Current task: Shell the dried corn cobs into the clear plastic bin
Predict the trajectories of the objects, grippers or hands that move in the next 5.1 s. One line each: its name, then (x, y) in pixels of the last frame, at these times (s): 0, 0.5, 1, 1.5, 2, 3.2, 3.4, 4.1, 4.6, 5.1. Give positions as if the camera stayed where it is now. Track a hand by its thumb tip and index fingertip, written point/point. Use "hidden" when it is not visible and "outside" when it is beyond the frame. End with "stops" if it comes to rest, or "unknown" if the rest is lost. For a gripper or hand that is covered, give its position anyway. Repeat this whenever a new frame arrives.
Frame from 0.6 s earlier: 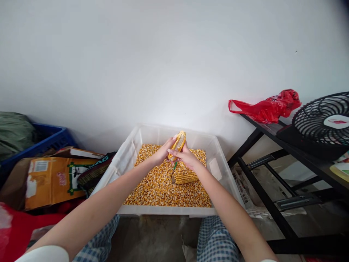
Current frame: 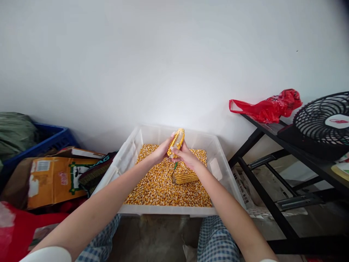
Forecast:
left hand: (174, 136)/(181, 145) (172, 134)/(179, 142) (170, 134)/(180, 143) (172, 135)/(181, 143) (173, 136)/(180, 144) (176, 142)/(179, 145) (176, 142)/(179, 146) (171, 139)/(176, 142) (168, 137)/(177, 141) (167, 137)/(174, 143)
right hand: (171, 152)/(175, 137) (169, 154)/(172, 138) (170, 153)/(170, 140) (170, 153)/(171, 141) (170, 153)/(171, 141) (180, 140)/(175, 141) (179, 140)/(175, 141) (176, 143)/(172, 140) (175, 147)/(172, 141) (176, 143)/(169, 145)

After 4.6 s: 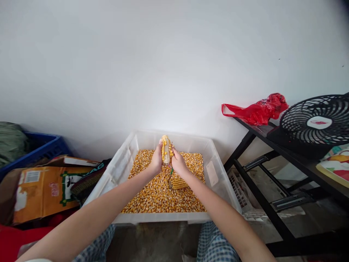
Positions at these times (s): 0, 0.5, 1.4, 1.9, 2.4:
dried yellow corn cob: (166, 149) (166, 150) (172, 154) (172, 156) (171, 152)
left hand: (163, 142)/(172, 146) (162, 142)/(170, 148) (171, 145)/(174, 150) (172, 148)/(172, 154) (169, 146)/(171, 151)
right hand: (170, 151)/(167, 146) (171, 148)/(165, 150) (176, 146)/(170, 148) (176, 147)/(170, 154) unknown

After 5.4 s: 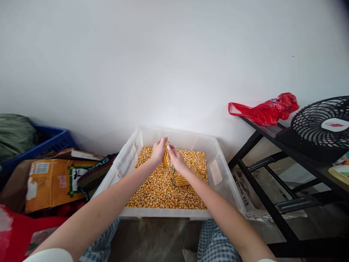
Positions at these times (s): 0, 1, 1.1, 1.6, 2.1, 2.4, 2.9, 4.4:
left hand: (168, 137)/(169, 142) (169, 136)/(172, 142) (168, 138)/(169, 144) (166, 136)/(169, 139) (163, 135)/(168, 140) (163, 136)/(167, 142) (158, 134)/(163, 139) (160, 136)/(165, 140)

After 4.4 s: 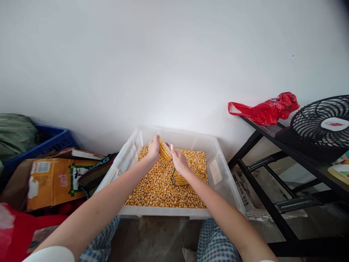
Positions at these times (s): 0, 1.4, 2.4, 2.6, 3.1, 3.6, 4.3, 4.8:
dried yellow corn cob: (164, 151) (167, 161) (169, 164) (170, 164) (170, 164) (170, 165) (165, 153) (165, 152)
left hand: (159, 135)/(165, 140) (168, 141)/(165, 149) (167, 144)/(167, 150) (170, 145)/(170, 151) (168, 145)/(170, 150) (171, 145)/(172, 150) (157, 134)/(165, 141) (159, 133)/(168, 142)

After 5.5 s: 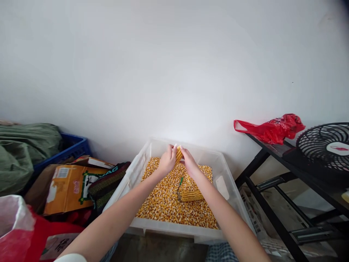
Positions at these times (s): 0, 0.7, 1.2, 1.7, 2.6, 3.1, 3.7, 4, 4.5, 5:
dried yellow corn cob: (177, 154) (170, 154) (175, 148) (192, 164) (191, 165) (190, 165) (190, 165) (190, 165) (188, 165) (191, 164)
left hand: (177, 148)/(177, 151) (165, 142)/(169, 146) (181, 150)/(179, 146) (189, 175)/(189, 166) (185, 173)/(185, 165) (192, 177)/(190, 170) (191, 177)/(188, 167) (194, 179)/(192, 170) (187, 175)/(185, 167) (195, 176)/(192, 168)
right hand: (182, 147)/(179, 150) (175, 155)/(175, 154) (198, 147)/(191, 150) (210, 152)/(201, 155) (209, 154)/(200, 157) (205, 150)/(194, 155) (207, 152)/(198, 158) (206, 151)/(195, 159) (203, 156)/(197, 159) (204, 150)/(195, 157)

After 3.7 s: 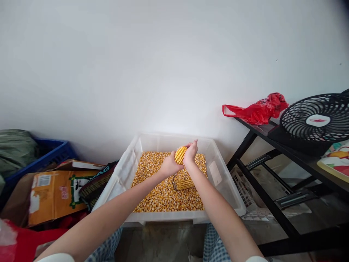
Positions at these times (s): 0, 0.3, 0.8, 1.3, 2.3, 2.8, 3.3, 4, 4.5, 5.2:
dried yellow corn cob: (181, 155) (181, 155) (179, 156) (181, 154) (170, 148) (173, 151) (179, 156) (179, 154) (177, 152) (173, 150)
left hand: (183, 166)/(179, 158) (185, 168)/(183, 160) (179, 165)/(176, 158) (186, 165)/(183, 158) (175, 155)/(175, 151) (175, 160)/(174, 154) (176, 163)/(175, 155) (183, 164)/(177, 157) (183, 160)/(179, 155) (179, 160)/(177, 153)
right hand: (197, 140)/(188, 147) (195, 139)/(185, 148) (194, 145)/(187, 148) (193, 139)/(185, 146) (175, 142)/(173, 140) (180, 142)/(177, 141) unknown

